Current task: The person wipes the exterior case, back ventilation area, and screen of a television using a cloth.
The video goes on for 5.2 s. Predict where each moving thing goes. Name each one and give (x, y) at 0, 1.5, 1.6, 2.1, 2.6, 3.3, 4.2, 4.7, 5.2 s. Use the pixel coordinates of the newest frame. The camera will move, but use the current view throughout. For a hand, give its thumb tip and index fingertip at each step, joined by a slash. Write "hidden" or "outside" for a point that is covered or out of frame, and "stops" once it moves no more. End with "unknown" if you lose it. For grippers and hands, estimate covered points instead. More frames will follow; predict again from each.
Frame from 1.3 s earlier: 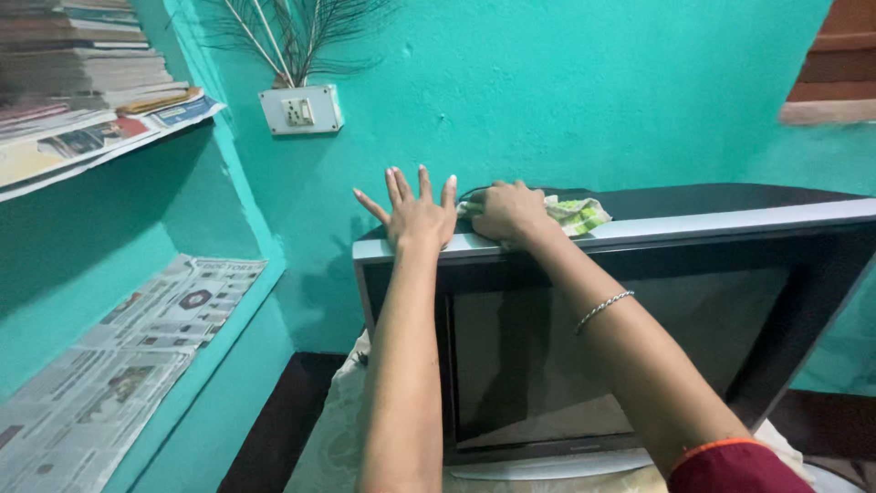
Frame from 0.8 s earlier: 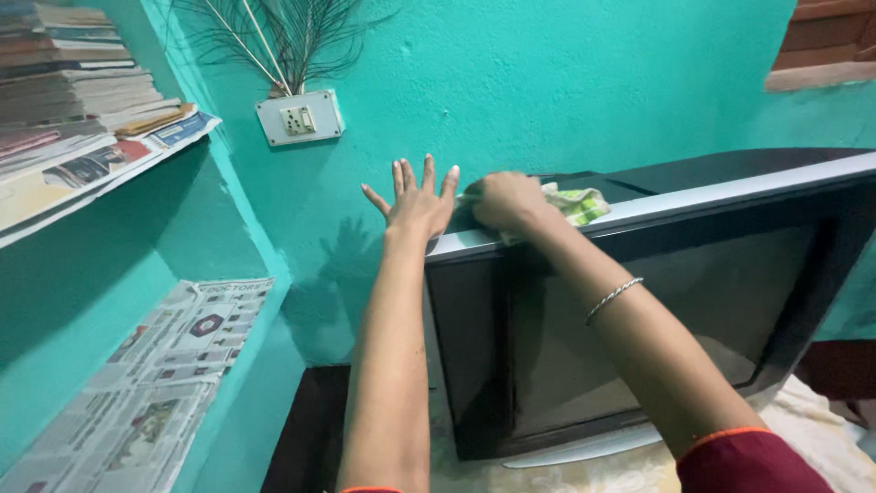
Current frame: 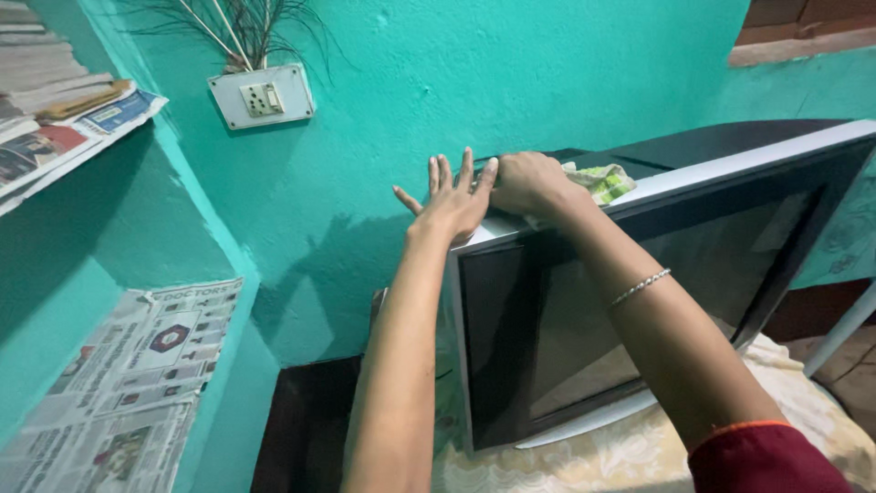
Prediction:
green and white cloth: (582, 185) (573, 193) (573, 192) (543, 202) (343, 157) (361, 213) (384, 234) (383, 251) (370, 244)
left hand: (491, 167)/(463, 149) (471, 157)/(456, 138) (467, 156)/(453, 135) (452, 157)/(442, 129) (334, 169)/(339, 129) (360, 223)/(345, 179) (394, 250)/(384, 216) (395, 273)/(383, 238) (378, 261)/(369, 229)
right hand: (488, 186)/(510, 189) (481, 182)/(493, 166) (482, 191)/(492, 184) (455, 191)/(475, 184) (329, 146)/(349, 119) (411, 200)/(428, 184) (411, 215)/(417, 188) (401, 227)/(404, 183) (391, 227)/(390, 207)

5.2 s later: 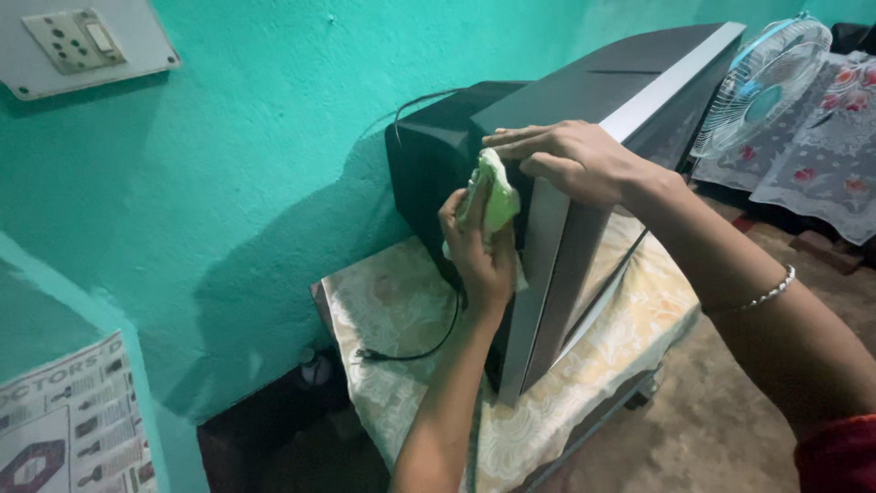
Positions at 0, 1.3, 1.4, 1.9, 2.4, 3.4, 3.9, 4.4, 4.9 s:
green and white cloth: (491, 203) (492, 212) (498, 218) (475, 220) (487, 228) (506, 251) (502, 252) (521, 272) (472, 251)
left hand: (509, 220)/(485, 183) (505, 233)/(510, 186) (508, 235)/(514, 192) (482, 225)/(460, 181) (497, 229)/(490, 203) (520, 280)/(532, 244) (531, 266)/(508, 228) (534, 299)/(546, 283) (467, 240)/(455, 214)
right hand: (531, 169)/(490, 150) (525, 175)/(484, 136) (522, 179)/(484, 158) (511, 194)/(494, 160) (514, 198)/(499, 165) (519, 219)/(475, 171) (494, 196)/(460, 182) (519, 224)/(473, 199) (507, 212)/(472, 206)

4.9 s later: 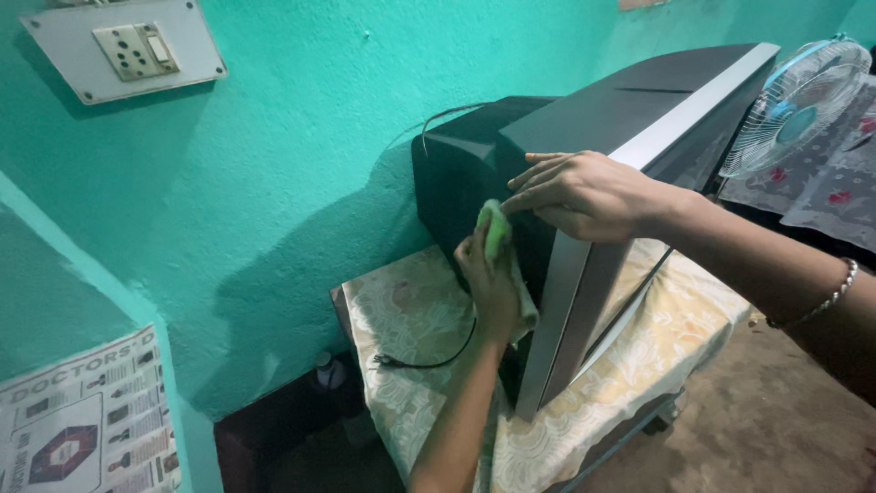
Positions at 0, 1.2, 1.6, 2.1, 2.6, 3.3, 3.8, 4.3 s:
green and white cloth: (500, 253) (505, 258) (507, 244) (502, 269) (514, 268) (539, 321) (505, 289) (507, 285)
left hand: (495, 242)/(484, 216) (515, 238)/(520, 210) (508, 259)/(507, 225) (506, 270)/(492, 239) (519, 287)/(514, 245) (533, 352)/(564, 324) (507, 302)/(480, 265) (503, 268)/(505, 249)
right hand: (542, 216)/(506, 208) (543, 216)/(502, 211) (537, 225)/(531, 213) (544, 269)/(534, 230) (541, 266)/(523, 224) (543, 279)/(507, 243) (528, 311)/(523, 277) (541, 303)/(533, 290)

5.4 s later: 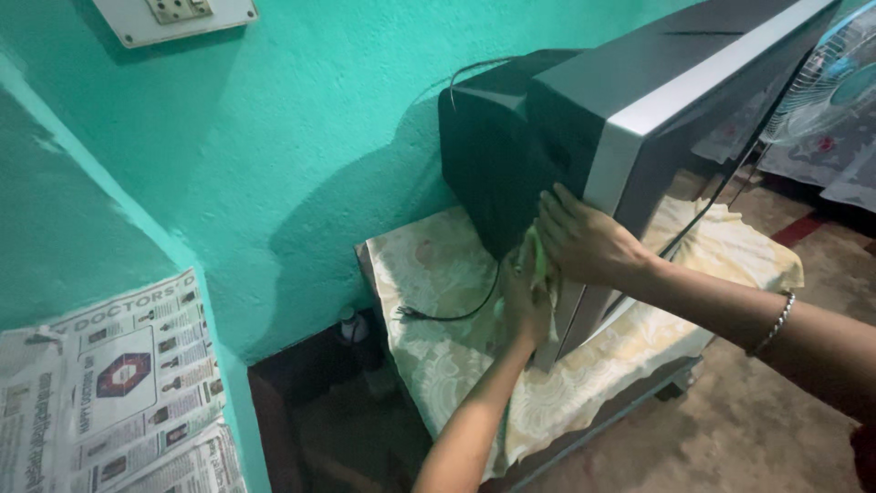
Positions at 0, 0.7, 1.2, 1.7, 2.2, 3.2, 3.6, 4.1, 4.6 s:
green and white cloth: (538, 267) (521, 246) (525, 260) (537, 295) (515, 291) (529, 288) (528, 303) (520, 296) (525, 313)
left hand: (539, 290)/(529, 240) (526, 255)/(507, 220) (528, 254)/(526, 228) (541, 292)/(543, 260) (507, 271)/(491, 257) (541, 299)/(530, 271) (520, 322)/(531, 288) (518, 292)/(510, 262) (531, 325)/(522, 289)
right hand: (557, 255)/(543, 216) (545, 266)/(530, 224) (540, 260)/(531, 225) (549, 271)/(542, 233) (543, 257)/(536, 232) (544, 261)/(538, 250) (546, 270)/(543, 262) stops

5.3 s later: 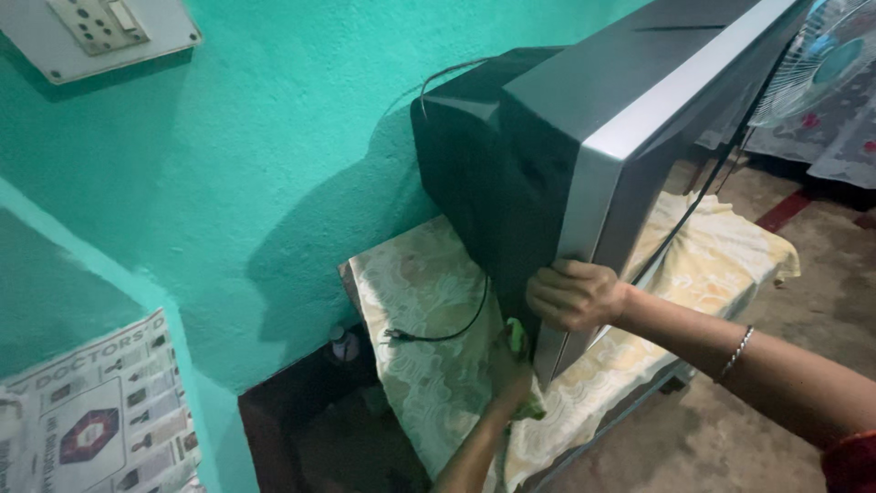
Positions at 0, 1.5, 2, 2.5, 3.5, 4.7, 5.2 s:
green and white cloth: (520, 356) (459, 284) (437, 245) (427, 236) (449, 201) (453, 203) (434, 173)
left hand: (525, 342)/(516, 333) (453, 284)/(424, 267) (437, 250)/(390, 236) (434, 248)/(397, 226) (422, 204)/(421, 173) (432, 175)/(427, 158) (419, 137)/(423, 142)
right hand: (542, 296)/(533, 288) (539, 297)/(536, 287) (489, 302)/(479, 283) (440, 311)/(432, 245) (453, 237)/(445, 202) (469, 200)/(458, 177) (446, 167)/(450, 151)

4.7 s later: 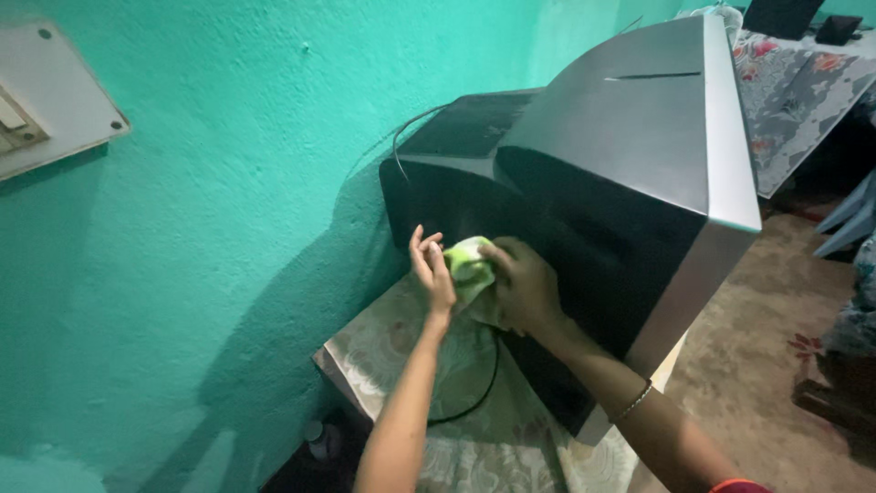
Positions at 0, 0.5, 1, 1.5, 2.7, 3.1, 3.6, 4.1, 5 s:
green and white cloth: (471, 274) (440, 245) (407, 231) (401, 223) (394, 206) (385, 206) (407, 203) (462, 164) (454, 178)
left hand: (433, 245)/(420, 227) (416, 207)/(417, 211) (382, 181)/(383, 184) (382, 173)/(386, 175) (392, 158)/(392, 162) (385, 155)/(387, 145) (398, 167)/(411, 154) (417, 152)/(421, 139) (411, 173)/(398, 134)
right hand: (498, 271)/(483, 248) (456, 236)/(455, 218) (446, 246)/(444, 246) (441, 274)/(441, 252) (422, 244)/(422, 240) (440, 251)/(450, 232) (409, 213)/(412, 169) (451, 164)/(452, 145) (434, 169)/(442, 154)

